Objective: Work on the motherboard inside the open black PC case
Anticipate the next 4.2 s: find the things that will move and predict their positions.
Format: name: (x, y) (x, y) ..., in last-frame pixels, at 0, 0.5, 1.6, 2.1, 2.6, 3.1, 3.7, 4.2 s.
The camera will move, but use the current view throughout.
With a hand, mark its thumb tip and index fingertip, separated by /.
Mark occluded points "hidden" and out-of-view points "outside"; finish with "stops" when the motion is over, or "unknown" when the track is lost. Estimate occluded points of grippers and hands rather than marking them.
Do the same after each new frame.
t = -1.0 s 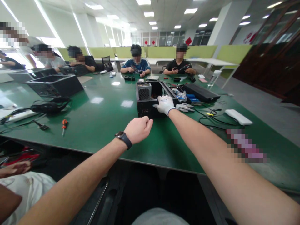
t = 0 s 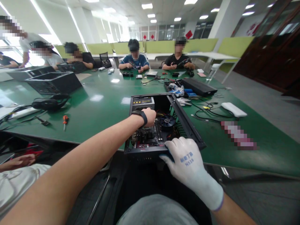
open black PC case: (160, 128) (163, 133) stops
left hand: (151, 124)/(151, 121) (144, 137)/(147, 130) stops
right hand: (163, 154)/(167, 147) (166, 166)/(169, 159) stops

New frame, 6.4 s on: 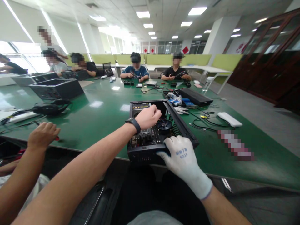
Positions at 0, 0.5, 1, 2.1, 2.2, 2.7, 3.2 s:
open black PC case: (158, 131) (151, 102) (150, 100) (162, 145) stops
left hand: (159, 110)/(157, 115) (139, 106)/(139, 111) (135, 111)/(134, 115) (149, 139)/(149, 137) (147, 141)/(148, 138) unknown
right hand: (159, 151)/(167, 147) (151, 109)/(155, 105) (151, 106)/(153, 102) (166, 180)/(169, 172) (166, 182)/(169, 174) stops

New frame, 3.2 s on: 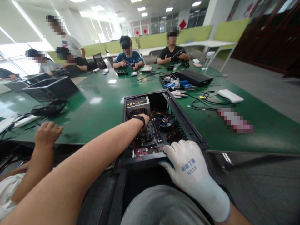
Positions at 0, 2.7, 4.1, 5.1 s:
open black PC case: (159, 128) (147, 97) (145, 89) (151, 110)
right hand: (163, 161)/(167, 154) (149, 105)/(154, 100) (146, 94)/(148, 89) (154, 125)/(158, 119)

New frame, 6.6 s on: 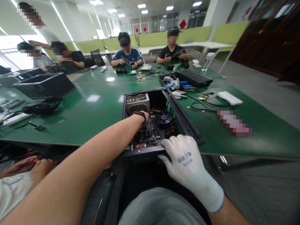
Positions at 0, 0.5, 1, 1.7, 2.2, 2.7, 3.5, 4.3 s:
open black PC case: (158, 124) (158, 124) (158, 125) (157, 124) (158, 124) (157, 125) (147, 90) (147, 89)
right hand: (162, 155)/(164, 147) (162, 154)/(164, 146) (161, 154)/(164, 146) (161, 153)/(164, 146) (162, 154)/(164, 147) (159, 152)/(165, 146) (148, 95)/(151, 90) (148, 96)/(150, 91)

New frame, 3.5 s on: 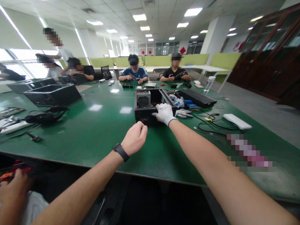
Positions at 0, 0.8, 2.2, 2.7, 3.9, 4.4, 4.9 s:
open black PC case: (154, 108) (154, 107) (168, 149) stops
left hand: (146, 126)/(144, 132) (144, 126)/(143, 128) (145, 151)/(149, 142) (147, 151)/(149, 141) (147, 151)/(149, 141) (147, 150)/(148, 141) (152, 152)/(150, 143)
right hand: (155, 113)/(158, 108) (154, 114)/(157, 109) (171, 188)/(175, 179) stops

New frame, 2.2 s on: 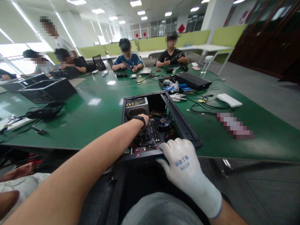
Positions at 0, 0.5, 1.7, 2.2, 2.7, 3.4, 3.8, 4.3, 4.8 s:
open black PC case: (157, 128) (157, 128) (157, 128) (157, 128) (157, 128) (155, 128) (150, 112) (145, 94) (144, 89)
left hand: (140, 133)/(144, 126) (142, 133)/(144, 125) (142, 134)/(144, 125) (142, 133)/(143, 125) (146, 134)/(145, 127) (155, 104)/(151, 111) unknown
right hand: (160, 157)/(162, 150) (160, 157)/(162, 151) (160, 157)/(163, 150) (160, 157)/(163, 150) (160, 158)/(163, 150) (158, 155)/(164, 148) (152, 125)/(159, 120) (147, 99)/(150, 94) (146, 93)/(148, 89)

